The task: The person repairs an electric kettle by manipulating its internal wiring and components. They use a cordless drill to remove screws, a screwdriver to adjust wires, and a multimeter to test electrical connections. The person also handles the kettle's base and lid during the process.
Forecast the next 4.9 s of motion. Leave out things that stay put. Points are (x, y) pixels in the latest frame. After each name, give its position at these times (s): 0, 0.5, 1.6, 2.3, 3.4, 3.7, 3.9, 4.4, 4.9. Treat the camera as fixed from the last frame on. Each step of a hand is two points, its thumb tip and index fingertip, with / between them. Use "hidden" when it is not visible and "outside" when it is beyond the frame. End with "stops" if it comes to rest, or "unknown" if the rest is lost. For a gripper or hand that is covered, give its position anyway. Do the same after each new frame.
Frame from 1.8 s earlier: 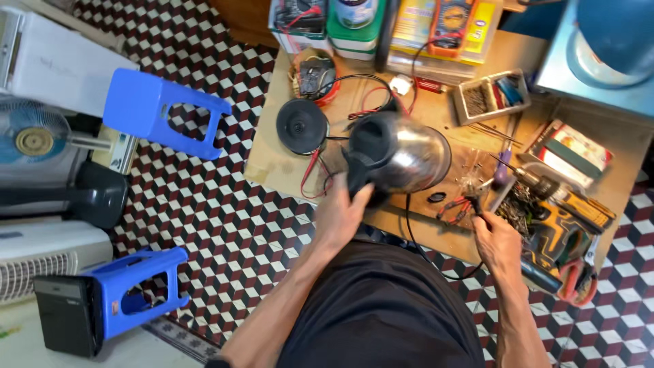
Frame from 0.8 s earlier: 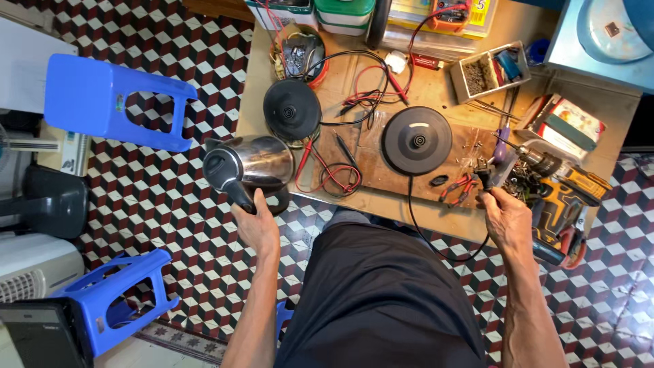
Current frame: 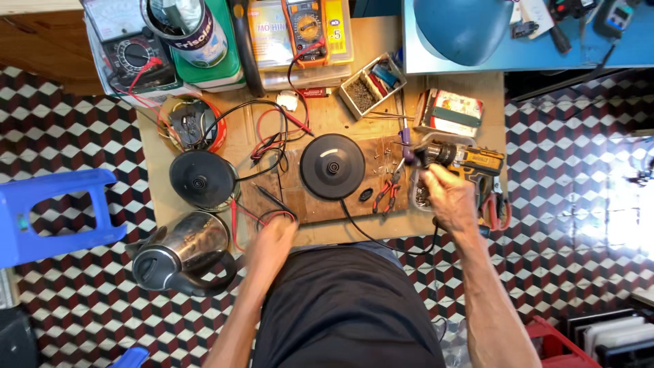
round black kettle base with white label and power cord: (332, 167) (337, 158) (352, 115) (374, 93) (367, 103) stops
left hand: (293, 227)/(286, 225) (319, 156)/(298, 146) (321, 102)/(318, 109) (363, 101)/(355, 100) (361, 108)/(349, 112) stops
right hand: (426, 172)/(424, 173) (443, 139)/(451, 128) (371, 128)/(367, 124) (396, 114)/(395, 108) (386, 126)/(388, 120) (385, 127)/(385, 123) stops

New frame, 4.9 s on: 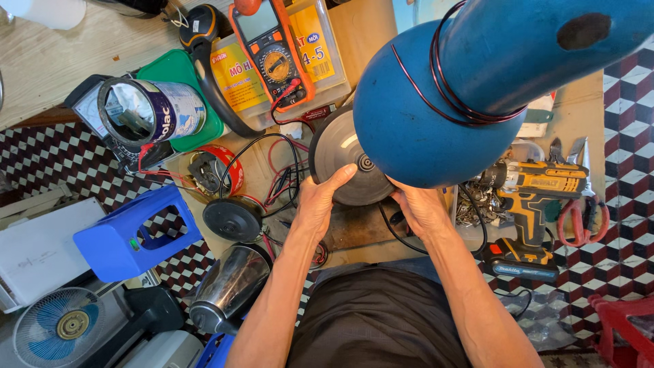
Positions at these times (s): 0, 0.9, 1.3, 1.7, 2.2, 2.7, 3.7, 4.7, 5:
left hand: (351, 171)/(347, 161) (341, 175)/(343, 162) (341, 176)/(341, 165) stops
right hand: (389, 171)/(391, 154) (382, 173)/(383, 158) (381, 172)/(382, 159) (382, 173)/(382, 161) (382, 173)/(383, 162) (381, 173)/(385, 157) (379, 172)/(385, 154) (376, 173)/(374, 153) (377, 173)/(376, 150)

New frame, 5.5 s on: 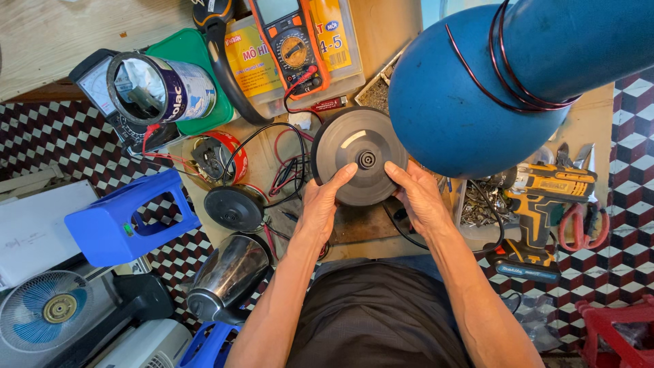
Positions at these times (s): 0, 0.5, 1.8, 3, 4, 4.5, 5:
round black kettle base with white label and power cord: (361, 156) (361, 157) (363, 156) (361, 157) (354, 172) (330, 191) (327, 263)
left hand: (351, 171)/(350, 164) (351, 171)/(350, 167) (353, 172)/(351, 163) (348, 173)/(346, 163) (338, 189)/(340, 175) (316, 192)/(321, 179) (283, 210)/(313, 202)
right hand: (390, 166)/(382, 156) (390, 166)/(382, 155) (390, 166)/(390, 145) (386, 168)/(397, 137) (384, 192)/(380, 184) (394, 250)/(397, 237) (380, 293)/(386, 285)

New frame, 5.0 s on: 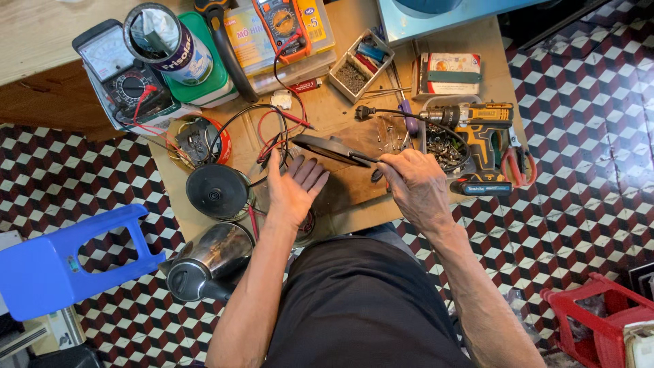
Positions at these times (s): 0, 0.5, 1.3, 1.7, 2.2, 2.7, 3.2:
round black kettle base with white label and power cord: (332, 151) (339, 138) (329, 144) (303, 133) (307, 140) (315, 152) (323, 162)
left hand: (278, 155)/(302, 159) (312, 153)/(318, 142) (311, 168)/(310, 157) (286, 159)/(287, 150) (296, 165)/(295, 156) (311, 174)/(304, 162) (313, 173)/(311, 171)
right hand: (380, 167)/(383, 162) (435, 120)/(433, 116) (405, 106)/(408, 94) (391, 178)/(390, 167) (378, 172)/(381, 157) (360, 160)/(353, 158) (362, 178)/(364, 163)

